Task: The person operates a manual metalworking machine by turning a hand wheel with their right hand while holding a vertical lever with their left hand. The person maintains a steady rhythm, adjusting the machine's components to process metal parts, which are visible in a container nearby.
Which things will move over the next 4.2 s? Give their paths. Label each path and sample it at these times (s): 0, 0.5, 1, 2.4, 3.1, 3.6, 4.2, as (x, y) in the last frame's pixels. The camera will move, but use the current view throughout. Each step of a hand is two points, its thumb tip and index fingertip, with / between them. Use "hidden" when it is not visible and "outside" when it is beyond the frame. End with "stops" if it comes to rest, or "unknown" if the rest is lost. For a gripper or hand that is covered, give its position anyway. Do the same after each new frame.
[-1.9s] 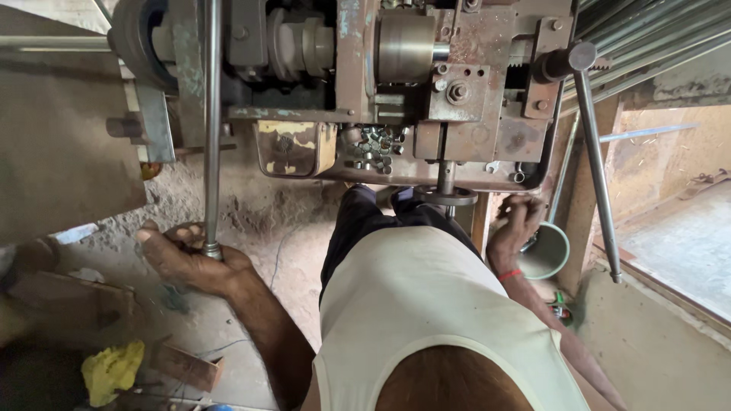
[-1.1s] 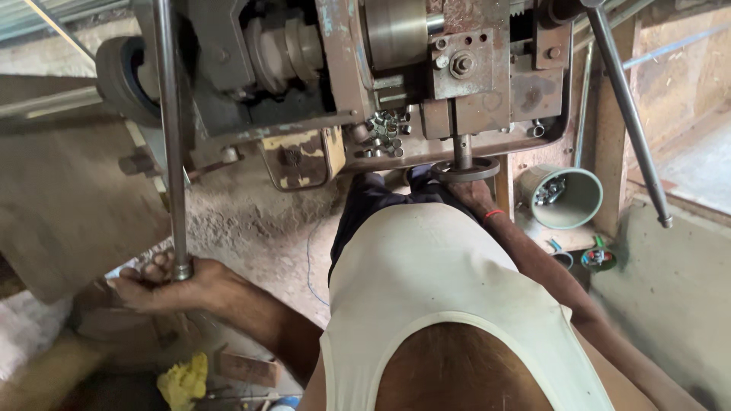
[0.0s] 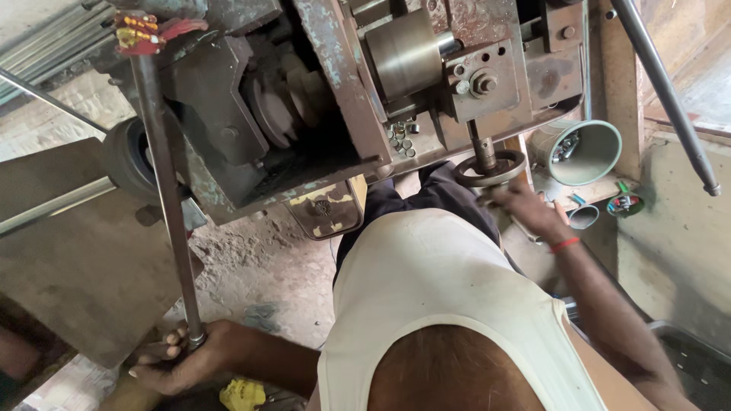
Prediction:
left hand: (171, 328)/(138, 369) (171, 329)/(136, 369) (165, 339)/(136, 365) (136, 378)/(155, 362) (125, 372)/(140, 353) (161, 338)/(132, 364) (164, 342)/(135, 360)
right hand: (495, 195)/(484, 192) (495, 199)/(486, 202) (469, 190)/(468, 203) (541, 151)/(515, 181) (474, 208)/(465, 211) (457, 198)/(453, 192) (506, 169)/(490, 184)

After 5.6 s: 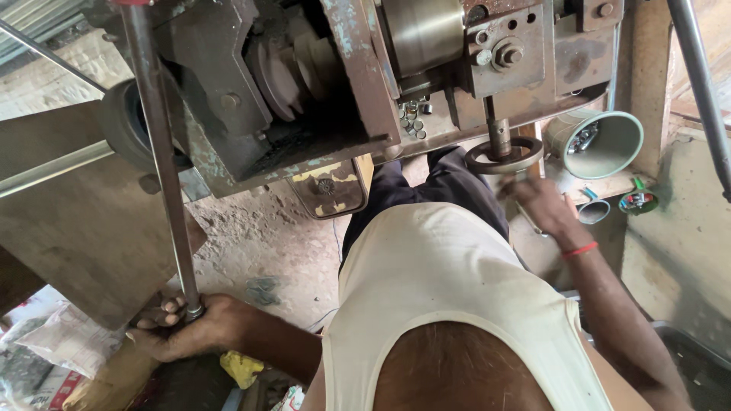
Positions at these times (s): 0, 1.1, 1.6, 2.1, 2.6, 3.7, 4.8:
right hand: (510, 187)/(501, 191) (533, 149)/(512, 157) (566, 139)/(532, 169) (464, 169)/(471, 172) (489, 163)/(487, 155) (561, 138)/(521, 156) (474, 191)/(462, 179)

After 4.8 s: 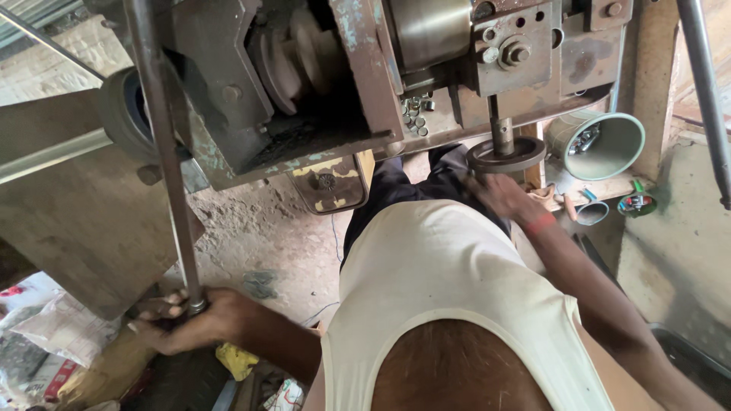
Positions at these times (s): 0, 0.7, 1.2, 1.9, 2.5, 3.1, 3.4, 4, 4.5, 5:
long steel lever: (166, 148) (174, 150) (170, 151) (169, 151) (179, 153) (173, 150) (169, 150) (166, 157) (198, 179) (199, 179)
left hand: (136, 334)/(144, 317) (158, 321)/(127, 321) (133, 336)/(141, 318) (133, 331)/(147, 317) (151, 330)/(168, 316) (139, 335)/(138, 320) (153, 333)/(136, 326) (136, 340)/(148, 324) (136, 324)/(153, 308) (138, 326)/(152, 306)
right hand: (479, 191)/(467, 179) (494, 161)/(489, 159) (574, 140)/(538, 166) (474, 169)/(478, 165) (513, 163)/(502, 157) (483, 172)/(483, 172) (567, 141)/(527, 151) (541, 144)/(518, 171) (527, 182)/(517, 185) (475, 172)/(469, 159)

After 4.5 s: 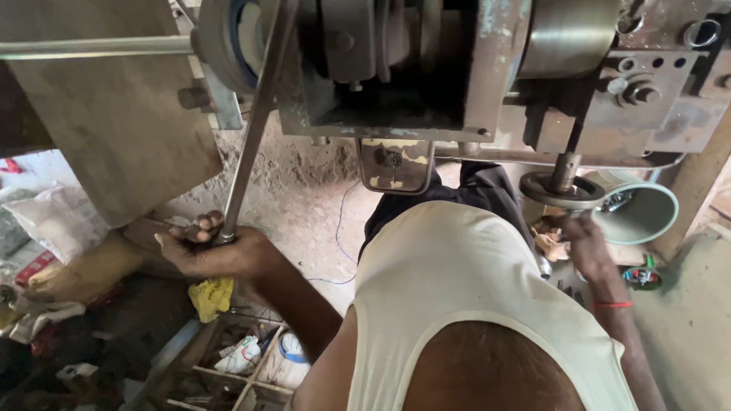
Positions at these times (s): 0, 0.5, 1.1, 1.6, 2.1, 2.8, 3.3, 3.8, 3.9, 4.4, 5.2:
round metal hand wheel: (561, 191) (560, 187) (542, 180) (558, 193) (563, 193) (554, 195) (559, 189) (563, 191) (562, 191) (562, 193) (555, 195)
long steel lever: (258, 119) (257, 119) (217, 106) (243, 84) (244, 87) (244, 94) (235, 84) (235, 91) (237, 91) (239, 93) (246, 94)
left hand: (157, 244)/(177, 234) (155, 248)/(173, 232) (187, 247)/(149, 278) (201, 228)/(163, 248) (195, 242)/(168, 242) (169, 264)/(175, 249) (153, 259)/(165, 243) (150, 262)/(158, 243) (161, 265)/(159, 246) (157, 263)/(169, 245) (167, 256)/(180, 246)
right hand: (565, 219)/(551, 220) (515, 196)/(512, 182) (581, 183)/(546, 188) (624, 192)/(577, 205) (542, 197)/(539, 197) (551, 205)/(550, 193) (554, 193)/(551, 187) (627, 192)/(579, 190) (630, 190)/(578, 192) (591, 200)/(557, 213) (557, 204)/(552, 195)

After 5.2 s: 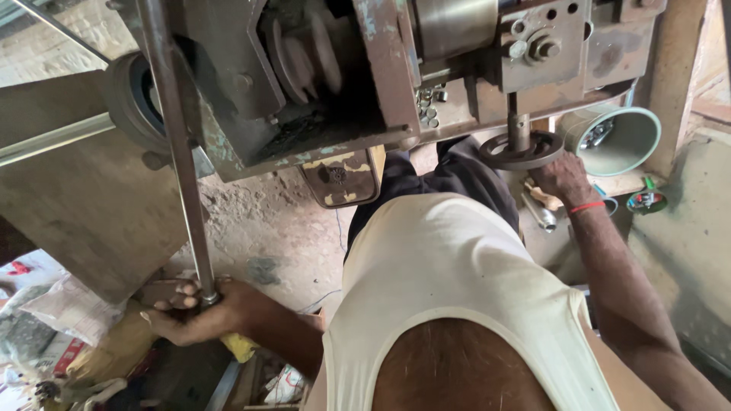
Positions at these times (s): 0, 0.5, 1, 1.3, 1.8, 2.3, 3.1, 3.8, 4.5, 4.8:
left hand: (148, 320)/(161, 305) (180, 292)/(152, 308) (179, 292)/(151, 318) (148, 333)/(139, 310) (173, 297)/(143, 316) (188, 297)/(166, 316) (156, 330)/(144, 315) (153, 334)/(135, 312) (181, 286)/(148, 318) (185, 283)/(155, 321)
right hand: (526, 159)/(520, 150) (513, 155)/(507, 144) (581, 137)/(536, 146) (584, 136)/(544, 158) (474, 163)/(480, 158) (499, 162)/(496, 155) (511, 162)/(504, 175) (583, 131)/(541, 152) (543, 170)/(535, 162) (504, 165)/(494, 153)

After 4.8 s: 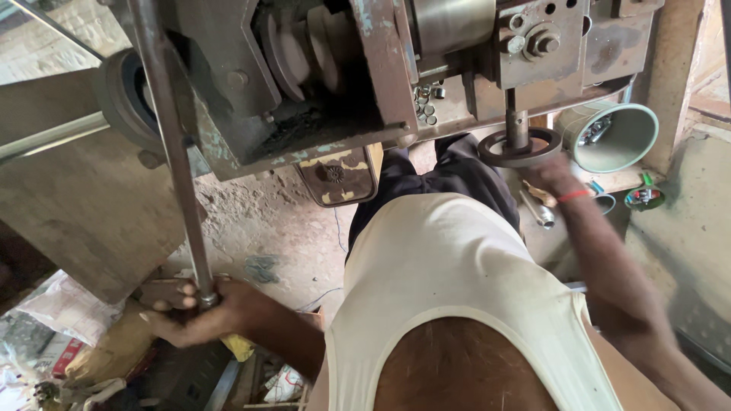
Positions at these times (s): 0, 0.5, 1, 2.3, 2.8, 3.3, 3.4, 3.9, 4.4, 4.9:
long steel lever: (174, 144) (167, 141) (168, 137) (163, 133) (170, 139) (164, 138) stops
left hand: (185, 279)/(154, 317) (161, 309)/(132, 317) (149, 324)/(139, 326) (166, 294)/(138, 316) (186, 277)/(152, 319) (177, 277)/(137, 322) (169, 286)/(136, 321) (142, 331)/(133, 312) (144, 333)/(139, 308) (137, 326)/(143, 309)
right hand: (508, 159)/(498, 148) (537, 155)/(527, 152) (584, 132)/(543, 141) (527, 145)/(527, 149) (526, 156)/(521, 141) (505, 159)/(501, 150) (489, 175)/(491, 167) (588, 132)/(541, 141) (568, 141)/(533, 164) (534, 171)/(522, 170)

